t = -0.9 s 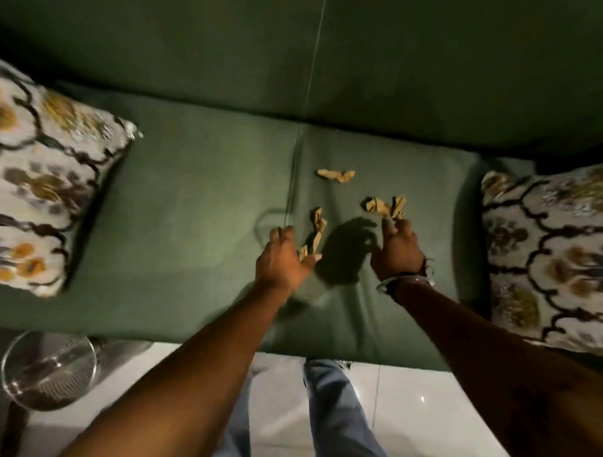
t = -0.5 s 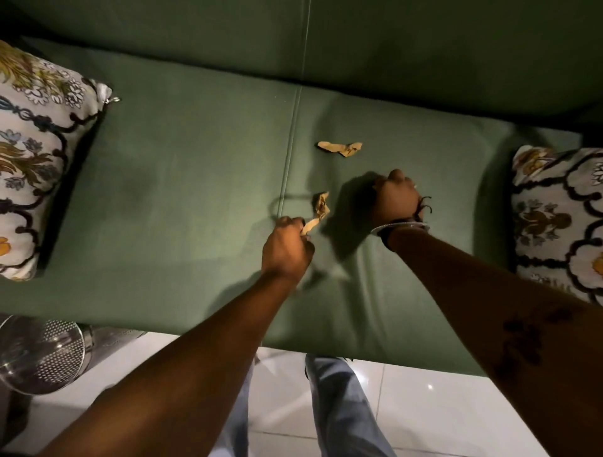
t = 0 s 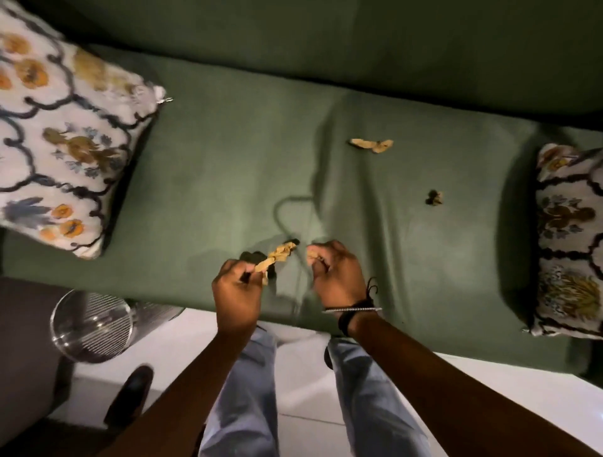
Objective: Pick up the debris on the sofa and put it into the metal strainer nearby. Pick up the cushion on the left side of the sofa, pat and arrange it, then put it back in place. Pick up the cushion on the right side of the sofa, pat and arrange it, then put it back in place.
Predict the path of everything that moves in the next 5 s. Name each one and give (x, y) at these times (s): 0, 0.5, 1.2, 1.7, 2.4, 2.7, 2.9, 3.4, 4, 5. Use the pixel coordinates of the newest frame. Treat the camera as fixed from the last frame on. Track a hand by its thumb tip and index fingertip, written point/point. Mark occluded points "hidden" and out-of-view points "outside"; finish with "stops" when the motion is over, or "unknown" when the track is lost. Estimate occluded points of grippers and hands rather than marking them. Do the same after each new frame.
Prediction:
long twisted tan scrap: (276, 255) (69, 327) hidden hidden hidden hidden hidden hidden hidden hidden
crumpled tan scrap: (313, 256) (85, 329) hidden hidden hidden hidden hidden hidden hidden hidden
bent tan scrap: (372, 145) (372, 145) (372, 145) (367, 165) hidden hidden hidden hidden hidden hidden
small brown scrap: (434, 198) (434, 198) (434, 198) (412, 200) hidden hidden hidden hidden hidden hidden
floral patterned cushion: (61, 132) (61, 132) (61, 132) (61, 132) (61, 132) (61, 132) outside outside (295, 37) (295, 37)
floral patterned cushion: (575, 240) (575, 240) (575, 240) (575, 240) (575, 240) (575, 240) (575, 240) (575, 240) (575, 240) (575, 72)
left hand: (256, 276)/(258, 277) (85, 351)/(76, 348) (335, 177)/(327, 152) (358, 166)/(357, 167) (50, 329)/(53, 317) outside outside outside (498, 204)/(458, 158) (525, 141)/(491, 87)
right hand: (317, 262)/(309, 251) (87, 335)/(94, 323) (418, 201)/(447, 183) (405, 201)/(400, 198) (53, 306)/(79, 305) (20, 125)/(30, 112) outside/(17, 12) (94, 11)/outside (540, 250)/(556, 271) (594, 165)/outside

